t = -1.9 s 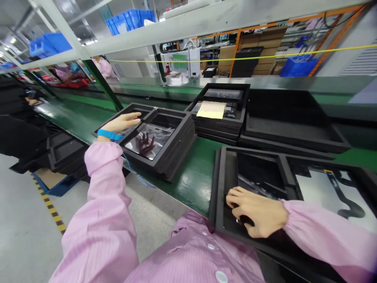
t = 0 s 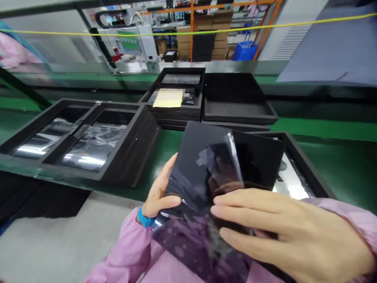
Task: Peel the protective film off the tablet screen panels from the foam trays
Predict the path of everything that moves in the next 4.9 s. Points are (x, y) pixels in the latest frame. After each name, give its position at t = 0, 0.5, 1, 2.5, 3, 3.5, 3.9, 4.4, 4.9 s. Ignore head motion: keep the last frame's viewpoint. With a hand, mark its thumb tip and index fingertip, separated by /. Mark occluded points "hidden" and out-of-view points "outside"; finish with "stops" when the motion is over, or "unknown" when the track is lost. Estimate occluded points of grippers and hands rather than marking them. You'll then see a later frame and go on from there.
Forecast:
tablet screen panel: (218, 200) (206, 203) (209, 196) (248, 198) (228, 193) (43, 56) (101, 129) (95, 137) (98, 138)
tablet screen panel: (290, 177) (290, 177) (290, 177) (290, 177) (290, 177) (290, 177) (276, 176) (302, 179) hidden
clear protective film: (203, 197) (195, 191) (206, 141) (215, 136) (208, 136) hidden hidden hidden hidden
left hand: (183, 198)/(179, 154) (173, 198)/(166, 159) (175, 165)/(172, 146) (193, 159)/(196, 137) (183, 154)/(186, 139) (59, 109)/(34, 53) (119, 128)/(120, 113) (129, 133)/(131, 126) (220, 182)/(211, 162)
right hand: (270, 269)/(229, 248) (250, 273)/(239, 260) (240, 129)/(260, 148) (245, 125)/(257, 139) (228, 128)/(241, 138) (248, 144)/(246, 145) (245, 142)/(246, 139) (274, 123)/(280, 129) (270, 189)/(272, 195)

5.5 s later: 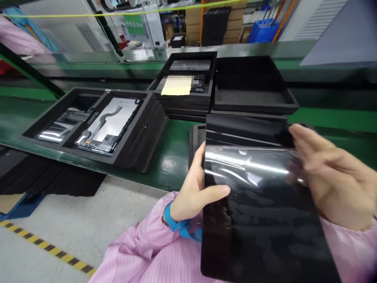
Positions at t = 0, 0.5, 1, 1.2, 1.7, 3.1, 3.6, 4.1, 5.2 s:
tablet screen panel: (259, 200) (271, 195) (253, 183) (242, 183) (231, 186) (237, 167) (264, 164) (243, 161) (235, 193)
clear protective film: (259, 204) (278, 219) (234, 190) (224, 184) (213, 173) (234, 122) (239, 119) (245, 127) (220, 204)
left hand: (233, 187)/(211, 136) (240, 204)/(214, 133) (218, 187)/(202, 135) (206, 178)/(194, 137) (196, 180)/(181, 136) (197, 146)/(194, 150) (204, 139)/(202, 119) (207, 146)/(201, 115) (202, 175)/(183, 146)

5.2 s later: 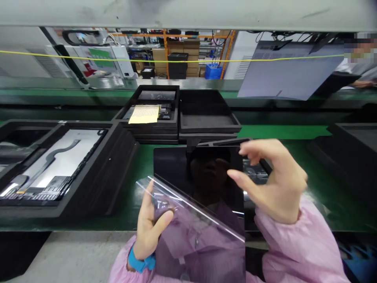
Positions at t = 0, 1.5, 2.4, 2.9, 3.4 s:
tablet screen panel: (199, 216) outside outside outside outside
stack of black foam trays: (53, 169) (53, 169) (26, 172) (11, 174) (16, 174)
left hand: (169, 204)/(149, 175) (30, 148)/(25, 139) outside outside (89, 201)/(39, 217)

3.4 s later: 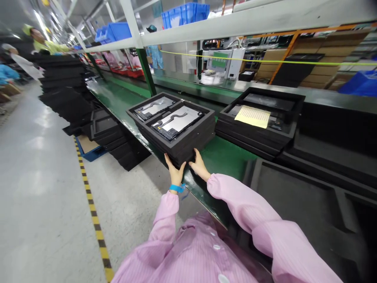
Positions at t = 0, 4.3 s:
stack of black foam trays: (171, 126) (236, 136)
left hand: (184, 161)/(165, 153) (279, 179)/(279, 160)
right hand: (186, 158)/(190, 150) outside

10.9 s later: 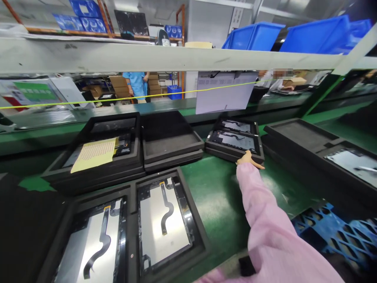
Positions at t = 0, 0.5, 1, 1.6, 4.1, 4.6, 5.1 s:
tablet screen panel: (95, 242) (95, 242) (95, 242) (163, 221) (204, 228) (178, 244) (169, 244)
clear protective film: hidden hidden hidden hidden outside outside (146, 273)
black foam tray with panels: (131, 232) (153, 225) (178, 216) (182, 221) (74, 267) stops

